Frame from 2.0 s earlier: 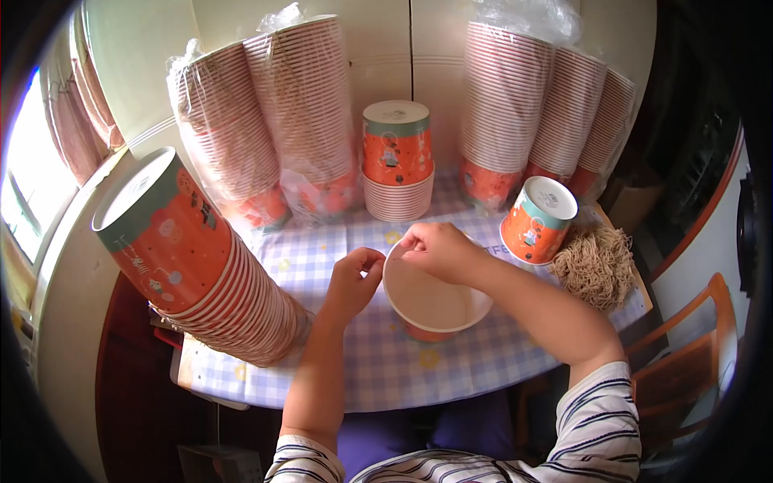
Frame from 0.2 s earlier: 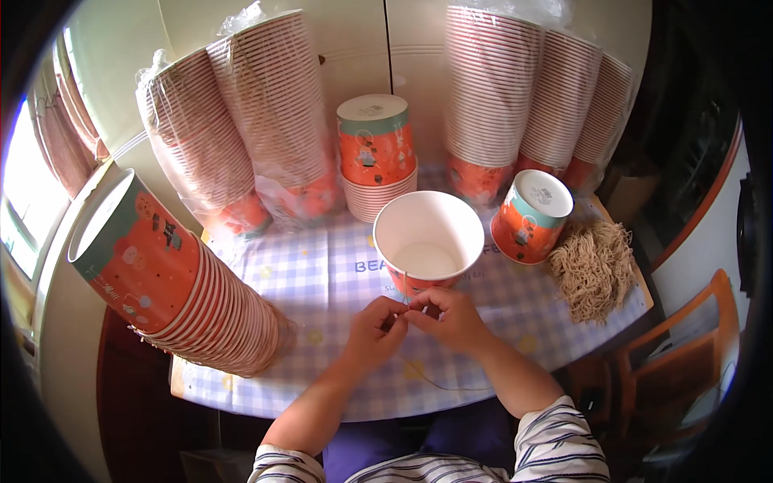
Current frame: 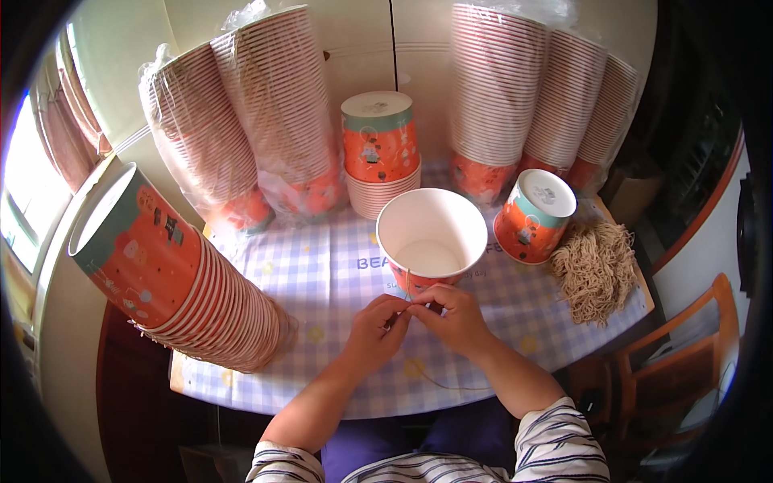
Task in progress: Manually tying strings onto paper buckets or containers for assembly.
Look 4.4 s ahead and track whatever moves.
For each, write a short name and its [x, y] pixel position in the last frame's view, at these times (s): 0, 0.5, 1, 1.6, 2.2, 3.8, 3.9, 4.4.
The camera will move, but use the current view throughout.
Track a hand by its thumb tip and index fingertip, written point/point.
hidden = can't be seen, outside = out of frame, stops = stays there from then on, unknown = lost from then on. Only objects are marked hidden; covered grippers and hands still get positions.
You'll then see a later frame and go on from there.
orange paper bucket with white interior: [431, 240] [430, 242] [426, 243] [427, 241] [424, 239] [411, 235] stops
piece of tan twine: [409, 308] [410, 305] [411, 303] [410, 299] [410, 294] [414, 291] stops
left hand: [407, 312]/[411, 308] [402, 309]/[397, 284] [403, 308]/[410, 290] [403, 302]/[404, 294] [407, 298]/[406, 300] [410, 305]/[407, 288] stops
right hand: [413, 310]/[415, 303] [419, 308]/[422, 303] [416, 313]/[416, 307] [421, 300]/[422, 294] [418, 296]/[421, 290] [418, 290]/[412, 291] stops

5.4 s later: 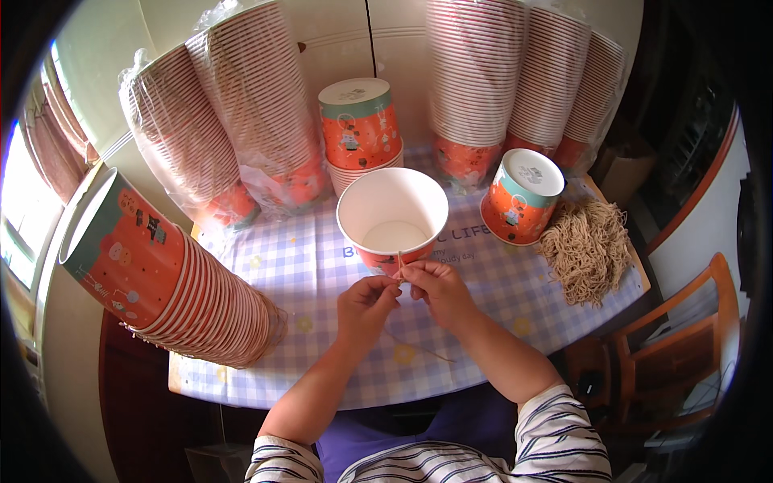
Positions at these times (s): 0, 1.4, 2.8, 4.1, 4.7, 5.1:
piece of tan twine: [399, 278] [389, 277] [393, 281] [394, 283] [406, 291] [411, 294]
left hand: [393, 286]/[395, 283] [389, 282]/[388, 277] [389, 284]/[391, 283] [394, 294]/[393, 297] [408, 323]/[404, 320] [413, 331]/[408, 328]
right hand: [407, 270]/[398, 275] [409, 267]/[406, 272] [404, 271]/[403, 276] [395, 286]/[396, 285] [401, 261]/[397, 261] [402, 255]/[399, 260]

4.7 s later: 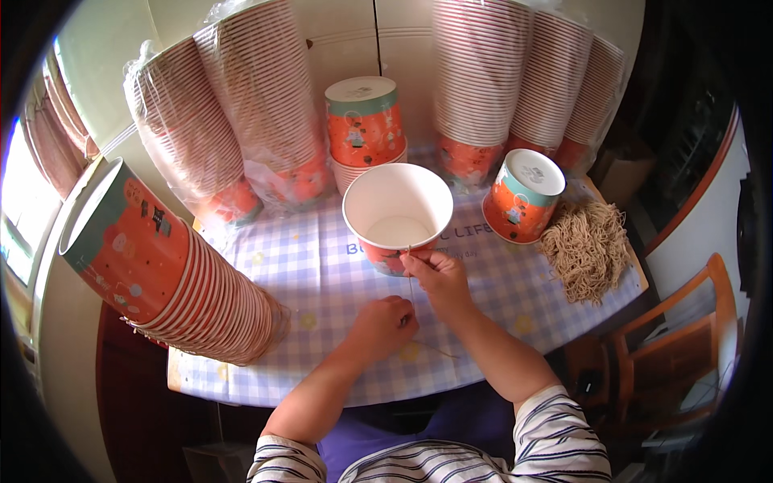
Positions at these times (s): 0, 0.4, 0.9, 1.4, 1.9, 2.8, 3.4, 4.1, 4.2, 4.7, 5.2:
piece of tan twine: [411, 287] [415, 290] [405, 292] [403, 299] [390, 312] [388, 312] [387, 312] [387, 312] [387, 312] [407, 297] [433, 273]
left hand: [412, 320]/[408, 317] [417, 328]/[412, 325] [389, 294]/[387, 278] [400, 260]/[403, 248] [403, 256]/[407, 231] [406, 259]/[414, 242] [407, 257]/[415, 244] [407, 255]/[412, 241] [407, 255]/[412, 240] [403, 281]/[405, 262] [391, 296]/[396, 299]
right hand: [406, 257]/[402, 258] [407, 251]/[404, 257] [413, 255]/[404, 262] [418, 255]/[411, 262] [412, 263]/[406, 267] [410, 261]/[403, 263] [411, 263]/[404, 267] [410, 262]/[404, 267] [410, 262]/[404, 266] [442, 239]/[431, 244] [490, 216]/[477, 228]

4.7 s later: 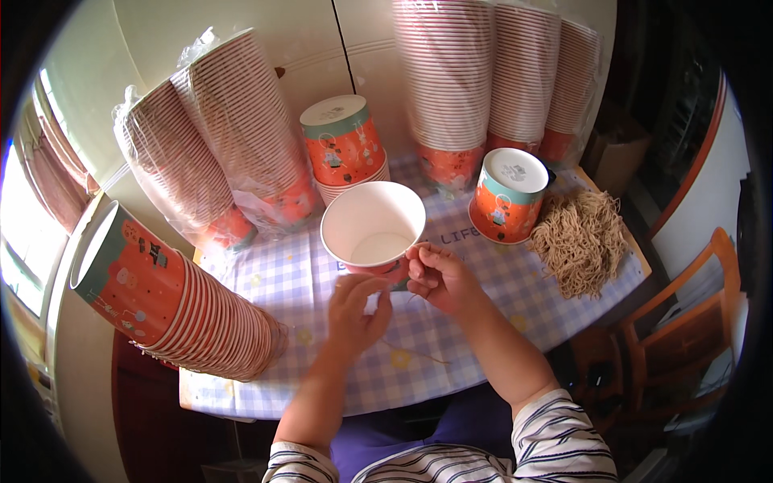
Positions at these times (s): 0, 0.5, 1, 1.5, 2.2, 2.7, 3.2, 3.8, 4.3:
orange paper bucket with white interior: [373, 233] [387, 234] [412, 233] stops
piece of tan twine: [393, 308] [416, 283] [405, 275] [394, 292] [388, 298] [384, 308] [384, 307] [386, 307] [384, 300]
left hand: [387, 293]/[386, 274] [378, 307]/[385, 310] [358, 304]/[359, 312] [387, 303]/[394, 311] [378, 309]/[386, 314] [381, 317]/[386, 325] [377, 307]/[385, 316] [380, 311]/[383, 316] [380, 308]/[379, 305]
right hand: [422, 248]/[412, 255] [468, 221]/[456, 235] [487, 211]/[487, 219] [380, 331]/[369, 296] [398, 293]/[398, 287] [384, 325]/[374, 307] [391, 307]/[388, 304] [391, 314]/[392, 305] [390, 307]/[392, 299]

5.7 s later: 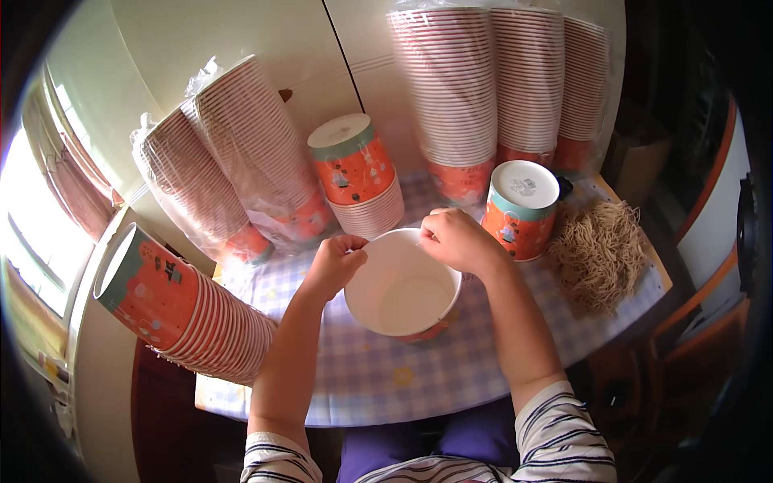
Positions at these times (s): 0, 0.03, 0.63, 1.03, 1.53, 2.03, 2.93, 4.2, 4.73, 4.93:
orange paper bucket with white interior: [403, 285] [404, 286] [404, 286] [403, 287] [403, 290] [400, 293] [407, 310] [404, 313] [403, 280] [396, 286]
piece of tan twine: [358, 251] [358, 252] hidden hidden hidden hidden [357, 279] [348, 302] [388, 311] [399, 306]
left hand: [364, 253]/[371, 251] [364, 253]/[371, 251] [371, 251]/[371, 250] [373, 249]/[369, 250] [371, 252]/[363, 257] [368, 237]/[358, 257] [351, 279]/[360, 276] [346, 294]/[352, 298] [347, 323]/[351, 328] [344, 320]/[349, 321]
right hand: [428, 237]/[433, 239] [428, 236]/[433, 239] [426, 236]/[430, 237] [427, 235]/[429, 237] [423, 240]/[426, 242] [418, 244]/[421, 244] [369, 274]/[378, 277] [352, 304]/[377, 305] [419, 333]/[413, 310] [421, 311]/[416, 294]

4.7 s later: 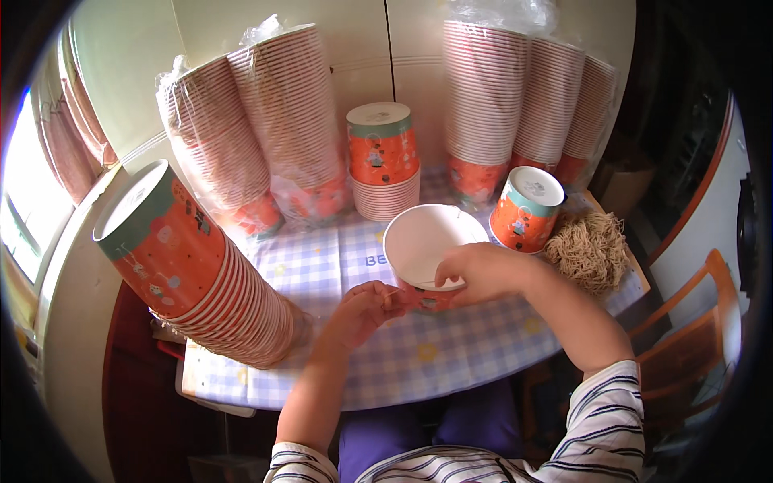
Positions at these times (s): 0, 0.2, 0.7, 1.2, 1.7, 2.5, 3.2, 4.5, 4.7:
orange paper bucket with white interior: [437, 256] [433, 260] [433, 263] [434, 270] [428, 270] [430, 266] [391, 250] [381, 247] [380, 247]
piece of tan twine: [423, 284] [437, 278] [449, 226] [449, 234] [408, 263] [417, 267] [375, 257] stops
left hand: [379, 296]/[384, 301] [377, 293]/[382, 294] [371, 283]/[380, 278] [381, 293]/[381, 283] [374, 299]/[376, 294] [386, 310]/[383, 304] [392, 305]/[387, 301] stops
right hand: [454, 305]/[445, 284] [460, 282]/[452, 268] [394, 291]/[385, 287] [369, 284]/[362, 280] [402, 296]/[403, 287] [415, 324]/[410, 315] [406, 298]/[398, 295] [404, 289]/[396, 291] [403, 289]/[395, 291]

